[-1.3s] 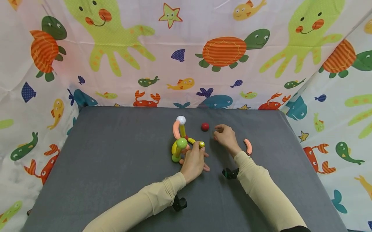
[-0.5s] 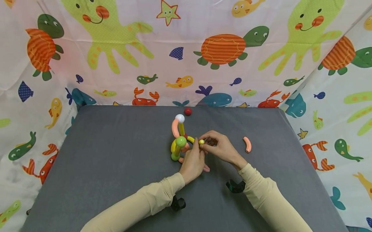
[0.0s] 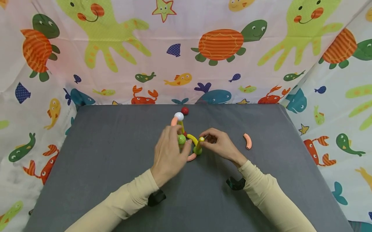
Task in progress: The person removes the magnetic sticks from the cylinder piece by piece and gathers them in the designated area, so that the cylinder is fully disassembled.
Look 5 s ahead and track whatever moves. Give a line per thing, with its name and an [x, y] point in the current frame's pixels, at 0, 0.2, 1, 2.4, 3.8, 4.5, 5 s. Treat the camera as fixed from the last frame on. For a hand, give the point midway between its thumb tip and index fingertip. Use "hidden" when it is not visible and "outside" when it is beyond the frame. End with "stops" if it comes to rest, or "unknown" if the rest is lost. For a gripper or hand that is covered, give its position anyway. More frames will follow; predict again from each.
pink curved stick: [184, 145] [184, 145] [184, 145] [184, 145] [184, 145] [195, 152] [203, 156]
green ball: [181, 139] [182, 139] [174, 137] [174, 138] [183, 146] stops
left hand: [189, 136] [178, 128] [180, 128] [174, 141] [181, 144] [189, 149] [188, 149]
right hand: [201, 141] [201, 141] [201, 141] [199, 151] [201, 144] [188, 148] [199, 143]

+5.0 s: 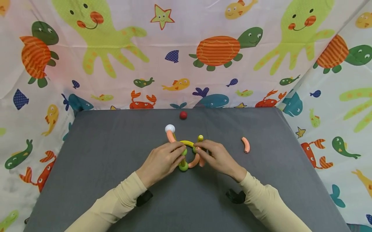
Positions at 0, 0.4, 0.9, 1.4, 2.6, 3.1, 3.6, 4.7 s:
pink curved stick: [202, 161] [250, 138] [252, 145] stops
left hand: [187, 153] [187, 154] [187, 154] [187, 153] [171, 131] [176, 131] [177, 141] [171, 151]
right hand: [198, 147] [247, 128] [250, 138] [247, 131] [183, 159] [183, 160] [183, 161] [204, 147]

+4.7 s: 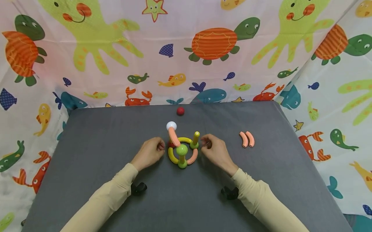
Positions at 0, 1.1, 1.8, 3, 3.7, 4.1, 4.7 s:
yellow straight stick: [196, 138] [196, 138] [198, 132] [209, 135] [244, 161] [237, 158] [225, 141]
left hand: [168, 149] [184, 162] stops
right hand: [201, 144] [194, 143] [197, 138] [208, 136] [242, 162] [237, 159] [226, 140]

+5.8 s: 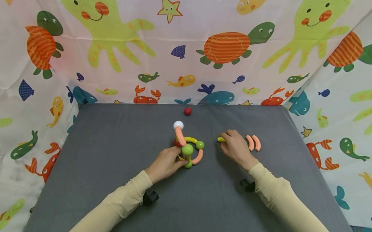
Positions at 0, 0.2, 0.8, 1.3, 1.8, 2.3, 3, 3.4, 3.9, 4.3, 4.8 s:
yellow straight stick: [224, 139] [233, 140] stops
pink curved stick: [180, 136] [180, 136] [180, 136] [180, 136] [180, 136] [191, 142] [193, 141] [192, 141] [191, 140] [186, 140] [183, 139]
green ball: [188, 150] [188, 150] [188, 150] [188, 150] [188, 150] [205, 143] [208, 144] [207, 144] [207, 143] [205, 142] [203, 141]
left hand: [188, 159] [180, 153] [183, 142] [180, 146] [180, 152] [190, 144] [193, 144] [192, 143] [189, 141] [184, 141] [183, 141]
right hand: [221, 139] [211, 146] [188, 163] [196, 159] [200, 156] [202, 143] [199, 144] [199, 144] [199, 142] [186, 142] [182, 140]

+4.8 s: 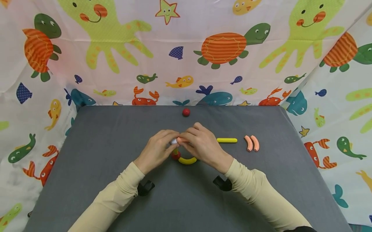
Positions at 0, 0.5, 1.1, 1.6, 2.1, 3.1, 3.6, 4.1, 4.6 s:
pink curved stick: [181, 140] [186, 139] [191, 139] [190, 139] hidden hidden [182, 146] stops
left hand: [182, 142] [184, 140] [193, 141] [191, 140] [191, 145] [189, 144] [178, 137] [180, 139] [180, 141]
right hand: [180, 141] [195, 140] [196, 142] [199, 142] [199, 142] [197, 142] [197, 142] [197, 138] [187, 148]

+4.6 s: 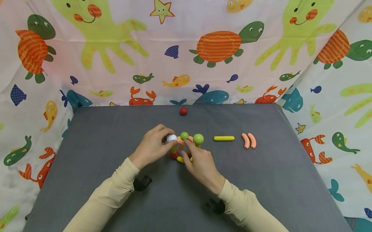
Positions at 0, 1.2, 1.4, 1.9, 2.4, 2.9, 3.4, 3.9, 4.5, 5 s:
green ball: [198, 139] [198, 139] [198, 138] [199, 140] [198, 141] [205, 121] [198, 128] [190, 113] stops
left hand: [177, 140] [176, 136] [192, 150] [201, 150] [200, 150] [202, 151] [202, 150] [201, 150] [204, 147] [175, 152]
right hand: [185, 147] [203, 135] [197, 136] [194, 141] [195, 140] [205, 119] [201, 125] [205, 137] [199, 150] [197, 151]

